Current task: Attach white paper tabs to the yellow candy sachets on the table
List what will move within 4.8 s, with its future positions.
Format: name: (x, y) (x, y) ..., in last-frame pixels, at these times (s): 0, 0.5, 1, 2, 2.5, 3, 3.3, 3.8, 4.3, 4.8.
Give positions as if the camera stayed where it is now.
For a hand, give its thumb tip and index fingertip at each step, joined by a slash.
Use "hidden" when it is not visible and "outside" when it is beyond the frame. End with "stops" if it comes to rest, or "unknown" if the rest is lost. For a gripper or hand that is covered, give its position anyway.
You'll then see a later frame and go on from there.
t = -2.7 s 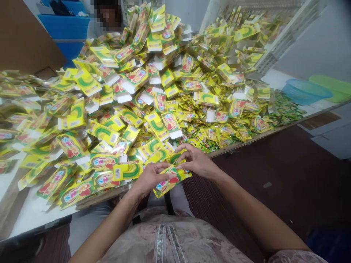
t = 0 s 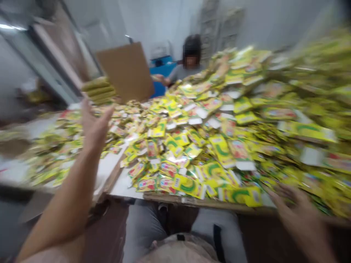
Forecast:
yellow candy carton: (241, 194) (257, 197) (233, 196) (230, 211) (239, 216) (230, 210) (232, 210) (232, 210) (232, 214) (231, 223)
small green sachet: hidden hidden hidden hidden hidden (280, 195) (281, 198) (246, 195) (245, 205) hidden
left hand: (116, 106)/(97, 96) (239, 201)/(231, 211) (240, 200)/(234, 199) (234, 207)/(230, 195) (241, 215)/(234, 204) (233, 207)/(224, 195) (235, 206)/(225, 195) (236, 205)/(227, 196) (237, 211)/(230, 201) (242, 219)/(235, 209)
right hand: (264, 189)/(266, 185) (266, 197)/(273, 197) (234, 235)/(230, 221) (261, 204)/(260, 196) (279, 193)/(275, 197) (277, 188)/(276, 189) (277, 194)/(278, 193) (252, 196)/(254, 190) (250, 207)/(253, 211) (233, 221)/(232, 220)

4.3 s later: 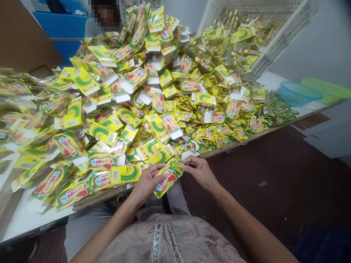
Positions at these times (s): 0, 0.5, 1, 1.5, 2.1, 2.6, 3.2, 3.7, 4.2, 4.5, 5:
yellow candy carton: (167, 179) (167, 186) (139, 185) hidden hidden hidden hidden hidden hidden hidden hidden
small green sachet: hidden hidden hidden hidden (175, 166) (175, 170) (177, 172) (174, 175) (162, 165) (165, 165) (165, 164)
small yellow sachet: hidden hidden hidden hidden hidden hidden hidden hidden hidden (191, 150) (174, 161)
left hand: (171, 173)/(168, 167) (175, 178)/(172, 172) (139, 172)/(141, 172) (100, 144)/(96, 139) (180, 166)/(174, 168) (174, 168)/(167, 176) (178, 172)/(173, 175) (180, 172)/(172, 173) (170, 163)/(163, 164) (168, 159)/(167, 163) (173, 163)/(169, 161)
right hand: (180, 165)/(183, 166) (170, 182)/(170, 182) (173, 162)/(171, 163) (187, 143)/(183, 137) (180, 165)/(178, 168) (179, 165)/(177, 169) (181, 165)/(179, 173) (175, 172)/(177, 176) (179, 153)/(174, 145) (186, 153)/(188, 149) (172, 161)/(173, 161)

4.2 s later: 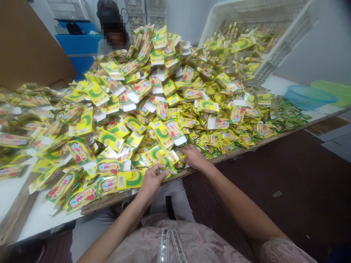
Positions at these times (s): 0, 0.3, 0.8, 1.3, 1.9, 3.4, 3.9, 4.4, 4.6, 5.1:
yellow candy carton: (174, 131) (174, 131) (174, 131) (174, 131) (181, 149) (172, 181) hidden hidden hidden hidden
yellow candy carton: (161, 134) (161, 134) (161, 134) (161, 134) (161, 134) (161, 134) (161, 134) (162, 136) (170, 137) (164, 147)
small green sachet: (166, 172) (169, 171) (169, 170) (170, 157) hidden hidden hidden hidden hidden hidden
small yellow sachet: hidden (195, 157) (178, 167) (189, 155) (213, 150) hidden hidden hidden hidden hidden
left hand: (173, 170)/(167, 170) (172, 165)/(171, 169) (176, 170)/(173, 167) (175, 160)/(167, 157) (173, 161)/(164, 141) (177, 174)/(175, 169) unknown
right hand: (183, 159)/(178, 151) (189, 159)/(191, 155) (176, 168)/(176, 167) (186, 153)/(185, 151) (207, 151)/(207, 149) (179, 170)/(178, 172) (165, 176)/(165, 172) (166, 142)/(165, 136) (178, 143)/(175, 144) (176, 152)/(173, 155)

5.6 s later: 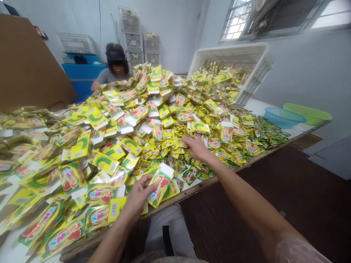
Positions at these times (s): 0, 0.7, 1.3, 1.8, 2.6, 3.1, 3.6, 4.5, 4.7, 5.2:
yellow candy carton: (160, 186) (165, 204) (170, 203) (168, 200) (168, 207) (166, 210) (13, 159) hidden hidden hidden
yellow candy carton: hidden hidden hidden hidden hidden hidden hidden (165, 183) (163, 188) (166, 191)
small green sachet: hidden hidden (188, 176) (180, 179) (177, 189) hidden hidden hidden hidden hidden
left hand: (161, 183)/(160, 180) (165, 197)/(167, 196) (171, 198)/(169, 192) (168, 194)/(167, 187) (173, 200)/(169, 190) (172, 197)/(170, 188) (28, 160)/(27, 160) (170, 187)/(164, 196) (166, 181)/(157, 179) (169, 184)/(166, 181)
right hand: (187, 150)/(179, 144) (179, 187)/(182, 191) (187, 182)/(186, 180) (187, 178)/(188, 174) (176, 190)/(180, 190) (169, 206)/(169, 209) (181, 182)/(182, 179) (171, 198)/(168, 192) (182, 178)/(177, 172) (188, 168)/(188, 166)

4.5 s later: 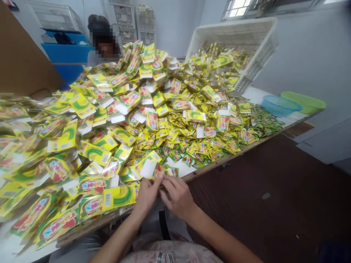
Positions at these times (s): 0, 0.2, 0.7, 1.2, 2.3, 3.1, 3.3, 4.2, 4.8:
yellow candy carton: (159, 172) (157, 176) (160, 179) (161, 184) (156, 184) (153, 186) (154, 186) (156, 187) (154, 190)
small green sachet: hidden hidden (181, 158) (172, 172) hidden hidden hidden hidden hidden
small yellow sachet: hidden hidden hidden hidden (186, 157) (180, 161) (180, 157) (167, 171) hidden
left hand: (164, 175)/(158, 184) (159, 170)/(151, 167) (163, 173)/(161, 169) (164, 178)/(161, 173) (160, 175)/(155, 172) (157, 177)/(153, 173) (158, 176)/(154, 173) (159, 182)/(158, 173) (159, 179)/(159, 173)
right hand: (165, 186)/(162, 180) (177, 166)/(172, 160) (183, 156)/(182, 155) (174, 172)/(175, 169) (187, 158)/(188, 155) (180, 161)/(180, 161) (175, 159)/(177, 160) (165, 173)/(167, 173) (158, 187)/(156, 182)

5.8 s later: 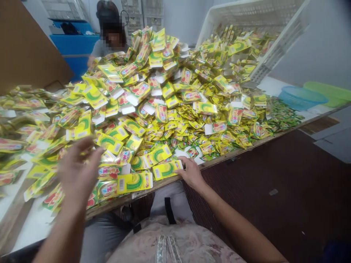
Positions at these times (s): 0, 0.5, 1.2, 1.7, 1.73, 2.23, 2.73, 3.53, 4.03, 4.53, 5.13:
yellow candy carton: (167, 169) (168, 158) (169, 175) (171, 178) (171, 178) (169, 175) (166, 179) (168, 176) (153, 172) hidden hidden
small green sachet: hidden (195, 153) (180, 162) (180, 167) (180, 167) hidden hidden hidden hidden hidden hidden
small yellow sachet: hidden hidden hidden hidden hidden (198, 151) (180, 166) hidden hidden hidden hidden
small yellow sachet: hidden hidden hidden hidden hidden hidden hidden hidden hidden (182, 127) (186, 152)
right hand: (176, 170)/(177, 159) (191, 155)/(190, 150) (181, 159)/(181, 156) (179, 165)/(182, 166) (180, 164)/(182, 166) (200, 153)/(200, 149) (181, 162)/(183, 164) (173, 168)/(176, 157) (165, 163)/(164, 152) (180, 130)/(182, 123) (183, 154)/(184, 155)

